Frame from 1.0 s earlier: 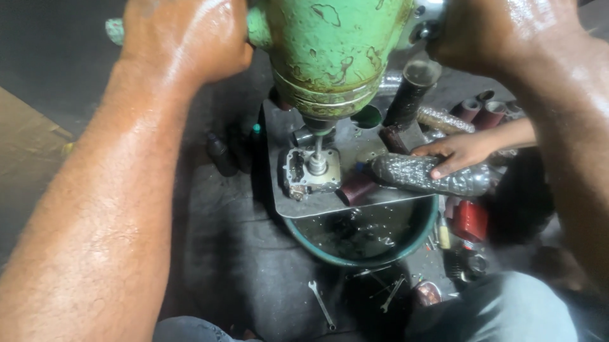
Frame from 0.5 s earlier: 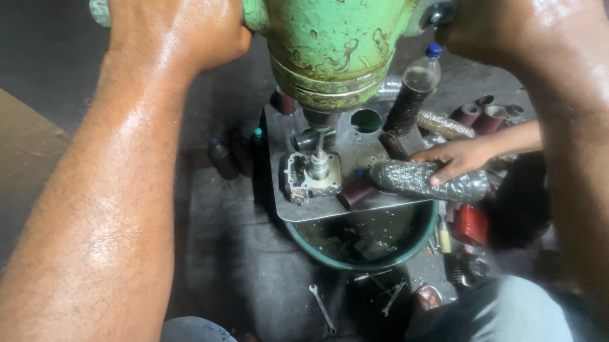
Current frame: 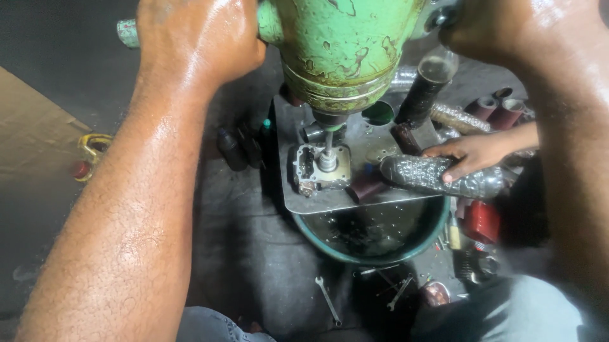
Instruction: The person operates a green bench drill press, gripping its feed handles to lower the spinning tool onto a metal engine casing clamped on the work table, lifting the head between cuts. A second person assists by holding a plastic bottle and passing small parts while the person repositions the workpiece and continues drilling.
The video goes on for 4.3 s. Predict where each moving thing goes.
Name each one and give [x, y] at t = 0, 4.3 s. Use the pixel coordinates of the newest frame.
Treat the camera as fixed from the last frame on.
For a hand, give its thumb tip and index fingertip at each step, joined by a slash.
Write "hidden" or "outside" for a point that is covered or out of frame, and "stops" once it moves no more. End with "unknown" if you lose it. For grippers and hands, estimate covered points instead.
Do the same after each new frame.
green drill with side handles: [343, 40] [332, 50]
right hand: [450, 25]/[460, 17] [447, 39]/[463, 25]

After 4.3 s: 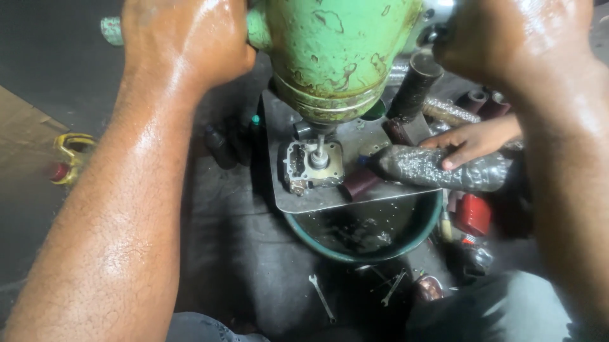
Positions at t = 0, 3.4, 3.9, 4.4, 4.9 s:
green drill with side handles: [333, 46] hidden [362, 41] [384, 19] [375, 22]
silver honing tool: [319, 160] hidden [317, 181] [319, 186] [281, 180]

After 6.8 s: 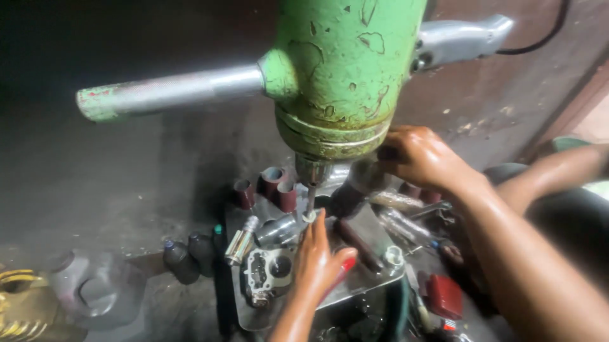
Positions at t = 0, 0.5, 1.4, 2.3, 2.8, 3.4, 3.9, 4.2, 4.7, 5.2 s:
blue-capped bottle of dark liquid: [360, 185] [382, 219] [384, 258] [374, 267] [372, 263] [450, 249] [425, 249] [394, 256] [381, 259] [371, 260]
small metal piston: [393, 256] hidden hidden hidden hidden hidden [318, 233] [284, 242] [273, 244] [261, 257]
left hand: [352, 252]/[322, 213] [387, 283]/[356, 243] [311, 279]/[284, 250] [276, 262]/[262, 258] [261, 259]/[258, 258] [389, 258]/[385, 232] [331, 244]/[325, 228] [297, 255]/[293, 230] [273, 244]/[273, 235] [279, 247]/[272, 254]
right hand: [382, 166]/[376, 149] [370, 248]/[391, 201] [379, 267]/[372, 240] [363, 257]/[359, 247] [364, 260]/[356, 242] [449, 266]/[450, 246] [423, 255]/[412, 232] [394, 261]/[368, 223] [380, 256]/[350, 219] [369, 258]/[363, 247]

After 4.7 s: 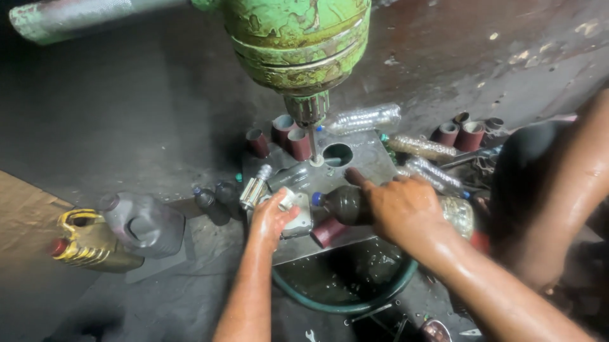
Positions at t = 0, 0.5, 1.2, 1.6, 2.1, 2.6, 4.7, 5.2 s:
blue-capped bottle of dark liquid: [385, 209] [378, 211] [375, 184] [390, 169] [396, 171] [404, 157] [366, 138] [366, 138]
small metal piston: [285, 199] [274, 210] [283, 178] [288, 205] [292, 214] [276, 220] [283, 211] [286, 212]
left hand: [283, 197]/[284, 189] [290, 200]/[285, 207] [291, 187]/[288, 175] [294, 214]/[292, 192] [296, 246]/[290, 219] [271, 247]/[276, 225] unknown
right hand: [384, 206]/[353, 166] [376, 210]/[371, 199] [382, 211]/[387, 176] [391, 196]/[407, 158] [396, 196]/[414, 150] [386, 170]/[408, 137] [304, 246]/[298, 222] [321, 242]/[312, 226]

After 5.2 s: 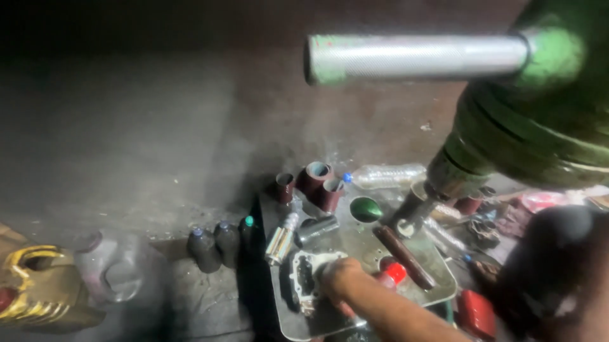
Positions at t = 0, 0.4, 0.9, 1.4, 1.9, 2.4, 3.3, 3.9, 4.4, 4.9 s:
small metal piston: [324, 276] [333, 275] [383, 300] [367, 245] [375, 250] stops
red-topped honing tool: [393, 274] [393, 274] [393, 274] [397, 263] [400, 253] [417, 255] [363, 335] [350, 326] [309, 261] [327, 263]
maroon sandpaper sleeve: [429, 313] [429, 313] [429, 313] [429, 313] [411, 291] [389, 275] [360, 254] stops
right hand: [354, 311]/[338, 289] [366, 314]/[351, 297] [382, 317]/[374, 289] [372, 248]/[369, 229] [402, 236]/[384, 242] [424, 224]/[407, 230] [381, 315]/[372, 301] [366, 326]/[362, 313] [382, 271]/[392, 245] [346, 283]/[335, 258]

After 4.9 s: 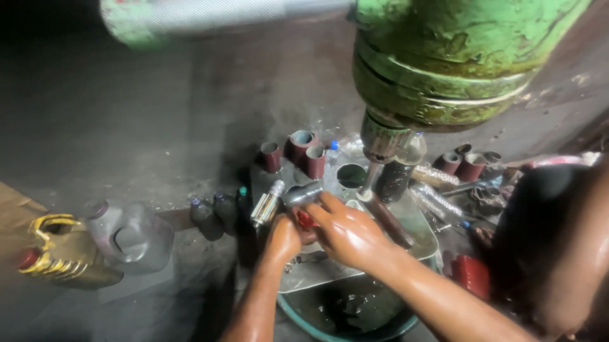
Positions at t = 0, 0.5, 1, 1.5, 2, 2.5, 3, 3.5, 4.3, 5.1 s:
green drill with side handles: [457, 33] [457, 33] [457, 33] [457, 33] [457, 33] [457, 33] [457, 33] outside outside outside
red-topped honing tool: [304, 219] [311, 222] [308, 220] [304, 226] [287, 213] [298, 217] [310, 226] outside stops
left hand: [320, 234]/[310, 215] [326, 240]/[310, 211] [323, 232]/[314, 217] [324, 230]/[306, 206] [310, 225]/[298, 204] [317, 226]/[305, 206] [307, 228]/[303, 211] outside [318, 27]/[317, 28] [280, 24]/[277, 4]
right hand: [319, 235]/[309, 213] [318, 236]/[313, 218] [320, 222]/[328, 215] [327, 225]/[321, 218] [325, 205]/[308, 193] [311, 225]/[305, 215] [498, 129]/[499, 80] [486, 79]/[539, 7] [493, 45]/outside [500, 23]/outside

